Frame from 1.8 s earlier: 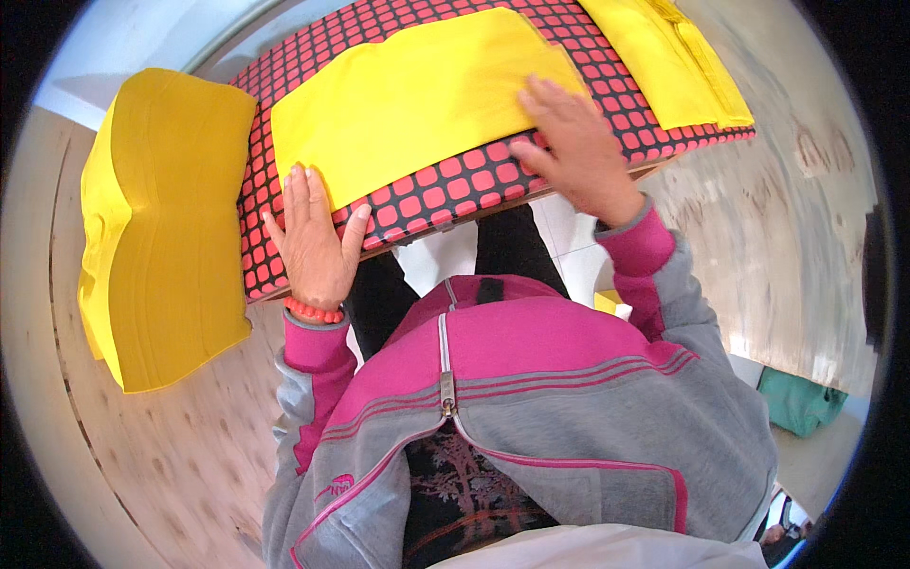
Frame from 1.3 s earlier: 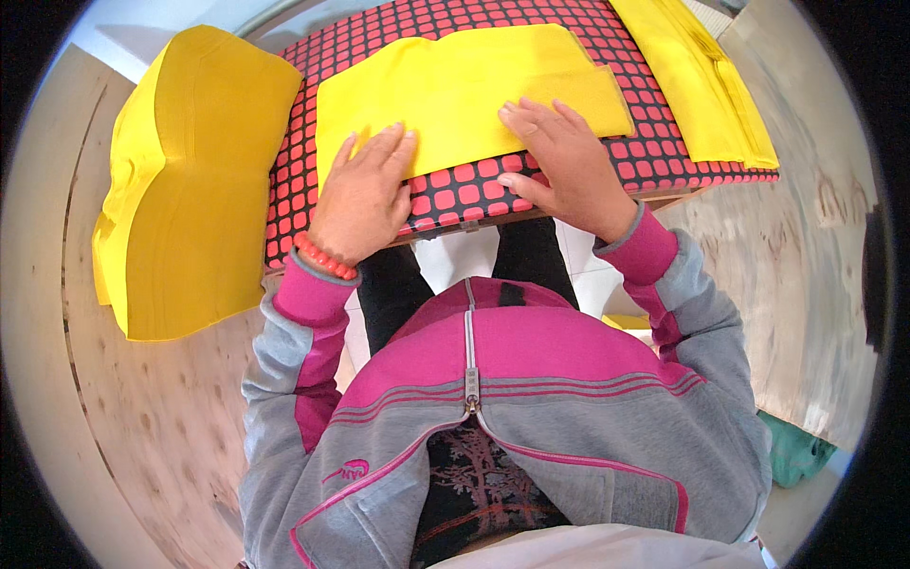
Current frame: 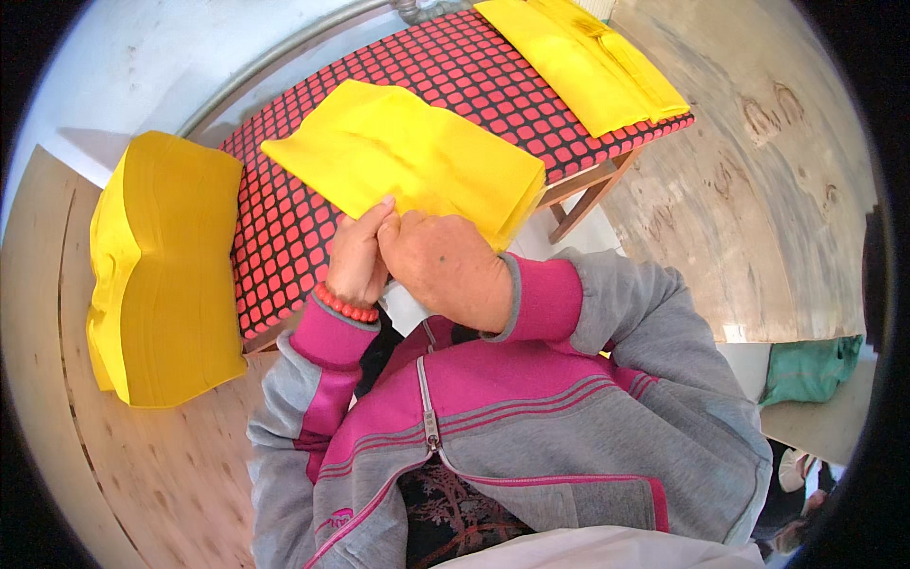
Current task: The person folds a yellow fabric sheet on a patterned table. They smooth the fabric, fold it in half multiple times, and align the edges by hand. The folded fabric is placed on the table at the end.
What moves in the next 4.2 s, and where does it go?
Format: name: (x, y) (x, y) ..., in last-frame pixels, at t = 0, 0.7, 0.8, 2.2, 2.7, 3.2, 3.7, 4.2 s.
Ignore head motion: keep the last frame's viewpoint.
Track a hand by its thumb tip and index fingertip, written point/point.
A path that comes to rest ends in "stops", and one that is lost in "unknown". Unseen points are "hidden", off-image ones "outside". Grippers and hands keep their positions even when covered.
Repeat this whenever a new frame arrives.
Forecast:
yellow fabric sheet: (412, 159) (397, 219) (395, 214) (392, 179) (391, 168) (391, 162) (389, 164) (381, 163)
left hand: (384, 198)/(403, 191) (348, 224)/(374, 204) (343, 214)/(368, 197) (329, 268)/(338, 235) (311, 263)/(315, 248) (305, 256)/(303, 243) (289, 236)/(290, 230) (281, 225)/(281, 225)
right hand: (394, 257)/(392, 232) (468, 203)/(445, 183) (462, 206)/(440, 190) (429, 215)/(424, 208) (520, 150)/(507, 138) (516, 123)/(506, 108) (501, 106)/(489, 97) (489, 97)/(502, 96)

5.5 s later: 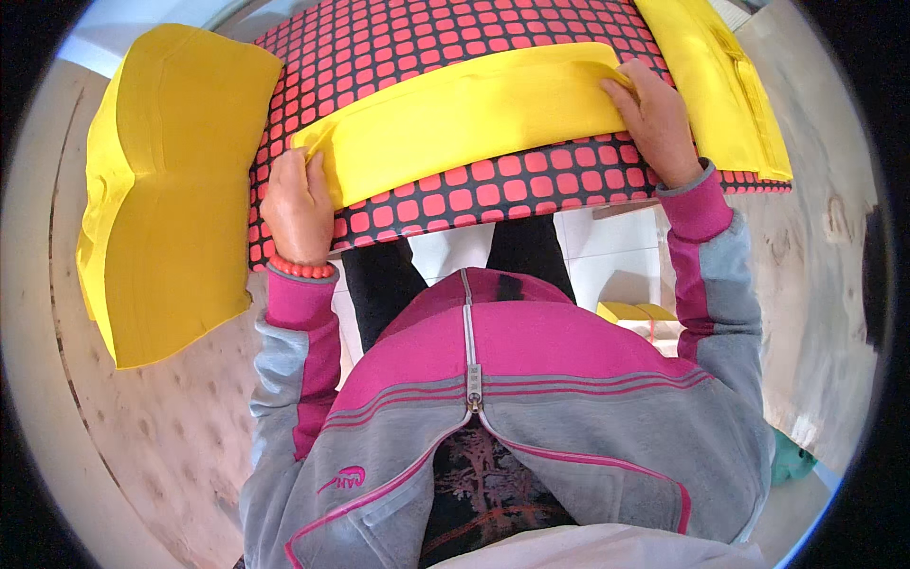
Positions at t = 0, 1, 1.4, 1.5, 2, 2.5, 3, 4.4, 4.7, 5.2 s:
yellow fabric sheet: (464, 111) (466, 109) (471, 114) (472, 113) (474, 108) (496, 104) (490, 109) (453, 126) stops
left hand: (315, 157)/(308, 155) (516, 144)/(490, 77) (508, 145)/(487, 84) (505, 143)/(490, 86) (503, 142)/(499, 87) (497, 136)/(494, 84) (494, 134)/(495, 86) (460, 200)/(438, 158) (442, 208)/(419, 185) (501, 221)/(482, 147)
right hand: (605, 83)/(618, 78) (601, 83)/(616, 57) (542, 116)/(551, 79) (521, 137)/(532, 109) (579, 131)/(607, 121) (525, 152)/(539, 124) (534, 158)/(539, 131) (522, 128)/(520, 81) (522, 136)/(520, 82) (525, 135)/(518, 81)

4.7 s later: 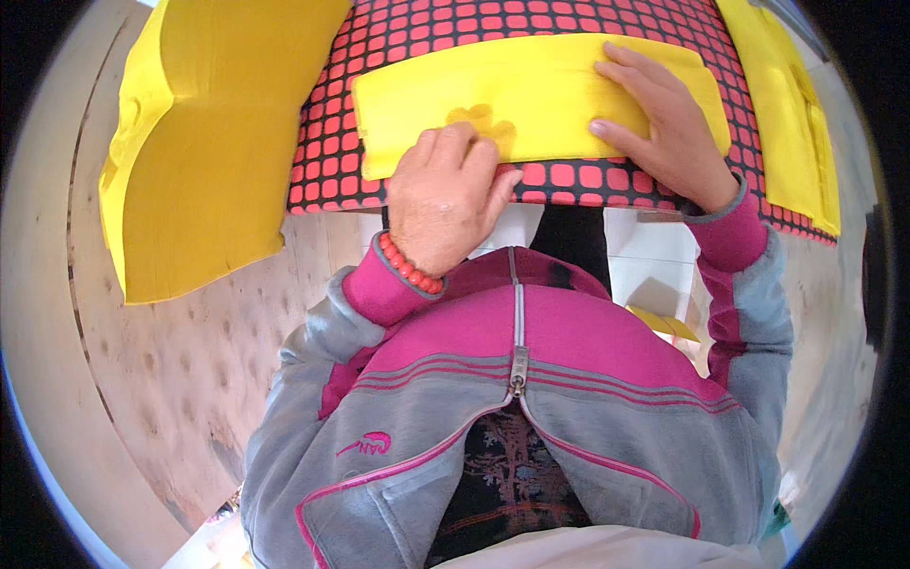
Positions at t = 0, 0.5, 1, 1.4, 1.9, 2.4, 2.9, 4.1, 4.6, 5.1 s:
yellow fabric sheet: (537, 97) (535, 96) (533, 99) (542, 95) (539, 89) (550, 89) (548, 87) (543, 91) (536, 84) (530, 198)
left hand: (509, 178)/(490, 150) (566, 204)/(560, 124) (618, 114)/(597, 49) (535, 119)/(496, 53) (487, 135)/(438, 70) unknown
right hand: (603, 122)/(609, 67) (604, 121)/(607, 65) (605, 122)/(606, 63) (616, 112)/(611, 67) (655, 83)/(647, 47) (581, 103)/(578, 78) (668, 94)/(669, 61) (617, 97)/(611, 57) (619, 55)/(626, 30) (602, 211)/(607, 210)

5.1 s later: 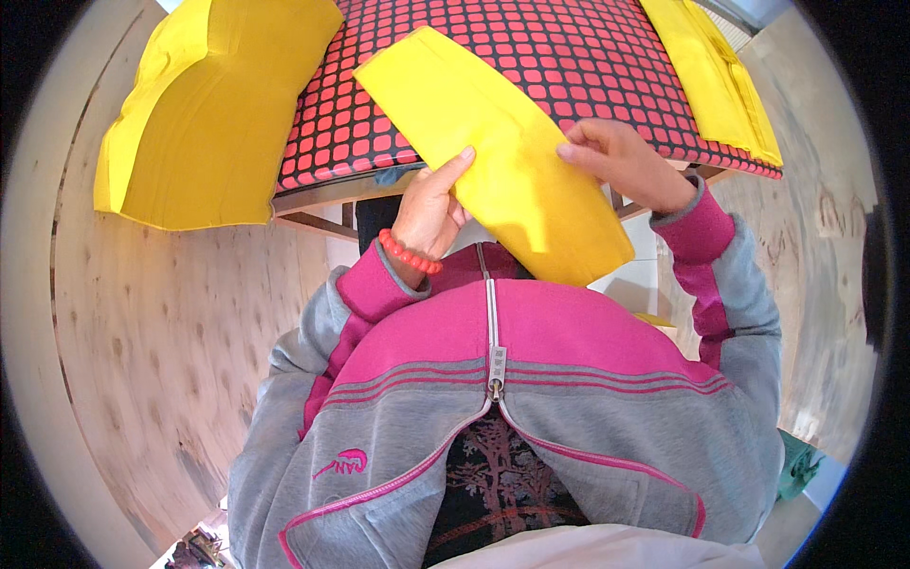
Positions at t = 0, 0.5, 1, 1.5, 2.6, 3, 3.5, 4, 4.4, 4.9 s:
yellow fabric sheet: (498, 154) (497, 5) outside (479, 38) (469, 62) (472, 60) (476, 67) (474, 70) stops
left hand: (463, 149)/(482, 140) outside (444, 5)/outside (451, 38)/(462, 31) (472, 81)/(461, 41) (476, 93)/(475, 47) (491, 111)/(478, 61) (487, 150)/(484, 74) (477, 164)/(480, 85) (459, 167)/(467, 96)
right hand: (559, 150)/(564, 158) outside outside (502, 3)/(486, 5) (523, 32)/(523, 19) (482, 28)/(470, 14) (440, 63)/(427, 42) (461, 28)/(445, 6) (472, 4)/outside (448, 28)/(434, 6)

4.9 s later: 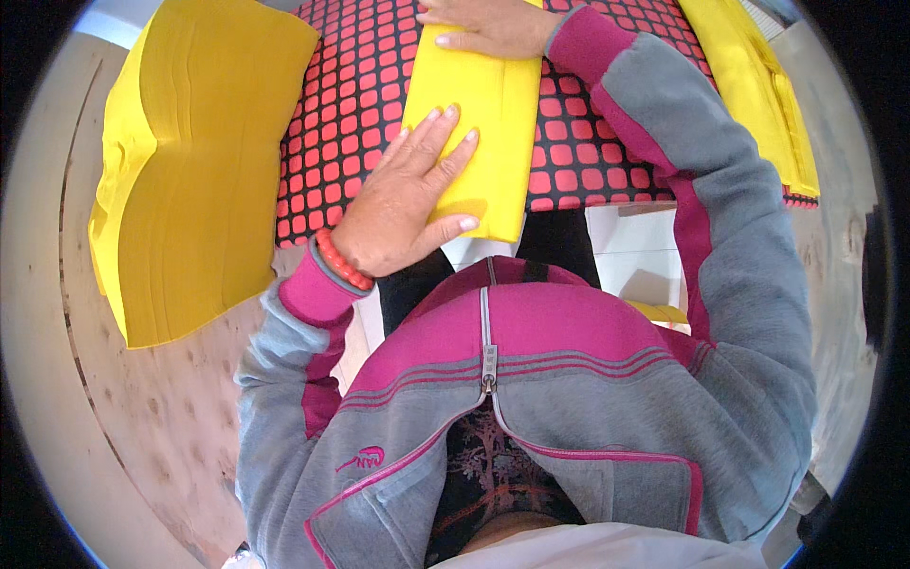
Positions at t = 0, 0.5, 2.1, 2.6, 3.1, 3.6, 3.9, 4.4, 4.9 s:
yellow fabric sheet: (472, 88) (471, 120) (468, 97) (469, 94) (471, 92) (477, 85) (484, 81) (468, 125) (428, 169)
left hand: (468, 223)/(473, 136) (486, 67)/(491, 45) (531, 166)/(557, 107) (482, 306)/(508, 249) (405, 225)/(462, 224) (416, 192)/(476, 204) (407, 187)/(462, 196) (405, 208)/(446, 190) (361, 261)/(361, 230)
right hand: (444, 35)/(425, 6) (450, 30)/(417, 5) (442, 25)/(419, 7) (448, 25)/(427, 9) (507, 42)/(486, 2) (530, 228)/(515, 228) (508, 207)/(494, 220) (484, 253)/(474, 262) (508, 209)/(479, 223)

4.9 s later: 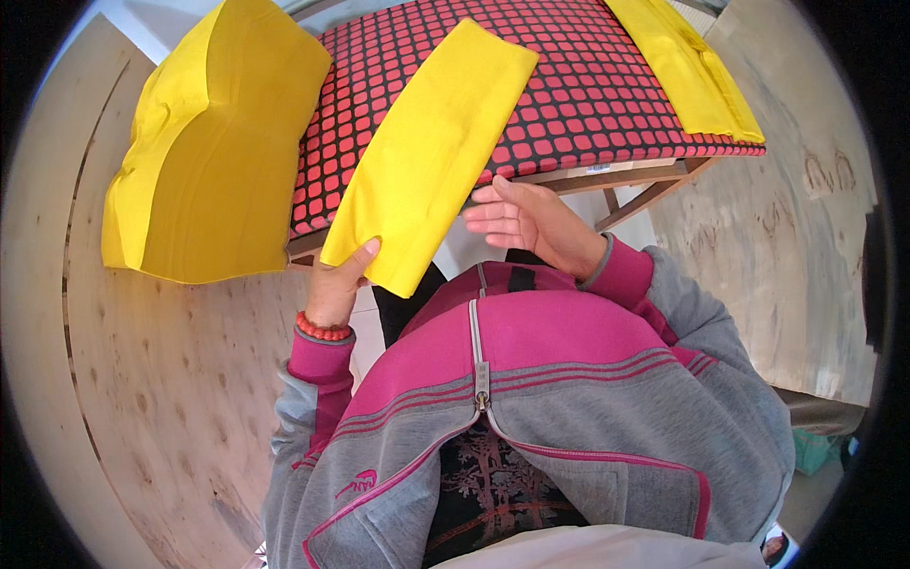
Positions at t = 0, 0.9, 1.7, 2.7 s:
yellow fabric sheet: (431, 151) (593, 102) (634, 24) (639, 27)
left hand: (371, 241)/(369, 220) (464, 124)/(468, 103) (583, 6)/(579, 7) (587, 7)/(580, 14)
right hand: (499, 175)/(474, 199) (716, 112)/(697, 104) (712, 42)/(709, 44) (721, 48)/(720, 55)

